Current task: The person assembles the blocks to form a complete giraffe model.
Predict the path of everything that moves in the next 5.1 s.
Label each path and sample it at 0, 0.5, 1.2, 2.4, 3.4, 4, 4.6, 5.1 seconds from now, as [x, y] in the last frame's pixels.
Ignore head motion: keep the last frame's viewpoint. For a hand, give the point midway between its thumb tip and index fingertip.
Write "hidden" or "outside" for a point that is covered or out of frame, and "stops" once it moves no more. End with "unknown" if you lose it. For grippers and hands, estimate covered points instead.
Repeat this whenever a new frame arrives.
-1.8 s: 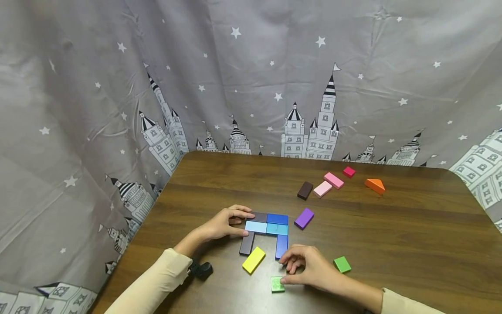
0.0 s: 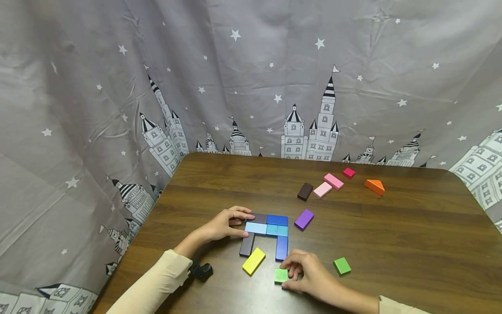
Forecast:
green square block: [342, 266] [342, 266] [342, 266] [342, 266] [342, 266] [342, 265] [337, 258] [311, 251]
right hand: [271, 278] [271, 274] [273, 271] [279, 265] [332, 263] [333, 266] [330, 260] [303, 253]

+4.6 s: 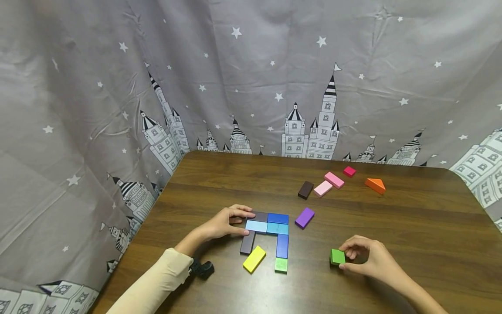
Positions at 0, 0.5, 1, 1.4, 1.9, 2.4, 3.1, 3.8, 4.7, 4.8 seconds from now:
green square block: [337, 256] [312, 250] [281, 250] [263, 250] [241, 255] [238, 258] stops
right hand: [331, 259] [304, 252] [273, 251] [255, 251] [233, 258] [230, 261] stops

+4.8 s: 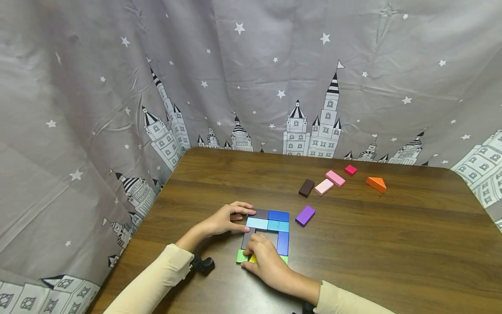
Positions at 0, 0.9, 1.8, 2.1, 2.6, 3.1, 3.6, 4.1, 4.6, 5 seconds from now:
left hand: [243, 221] [243, 220] [239, 219] [230, 225] [226, 247] [229, 253] [230, 254] [230, 255] [231, 255] [236, 252]
right hand: [233, 259] [234, 258] [269, 224] [273, 222] stops

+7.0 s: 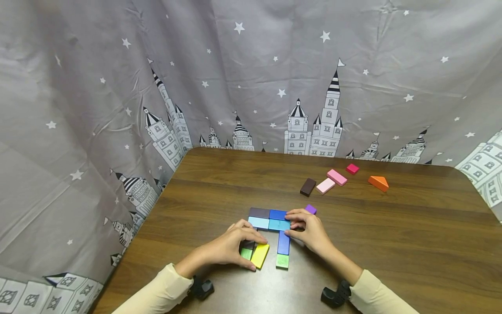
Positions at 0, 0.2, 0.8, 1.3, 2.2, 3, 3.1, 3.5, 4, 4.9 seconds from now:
yellow rectangular block: [260, 255] [260, 255] [254, 244] [237, 231] [230, 234] [230, 232] [230, 232] [231, 230] [234, 223] [238, 220]
left hand: [253, 255] [253, 255] [247, 244] [231, 231] [223, 234] [224, 232] [224, 232] [223, 232] [224, 225] [228, 222]

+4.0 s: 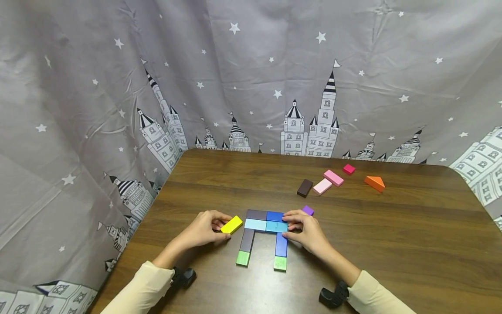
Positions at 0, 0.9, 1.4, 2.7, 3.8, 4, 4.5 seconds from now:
purple rectangular block: [308, 211] [308, 211] [308, 211] [308, 211] [304, 216] [301, 216] [297, 214]
left hand: [221, 227] [225, 224] [231, 217] [243, 218] stops
right hand: [273, 226] [273, 226] [273, 227] [276, 222] [294, 217] [292, 216] [287, 216]

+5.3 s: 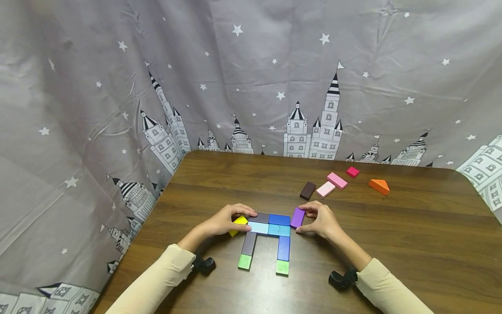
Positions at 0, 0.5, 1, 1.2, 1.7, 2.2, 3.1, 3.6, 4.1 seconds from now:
dark brown rectangular block: [307, 190] [307, 190] [307, 190] [308, 191] [308, 190] [307, 190] [304, 198] stops
right hand: [288, 219] [290, 214] [300, 192] [300, 189] [300, 191] [299, 190] [296, 199] stops

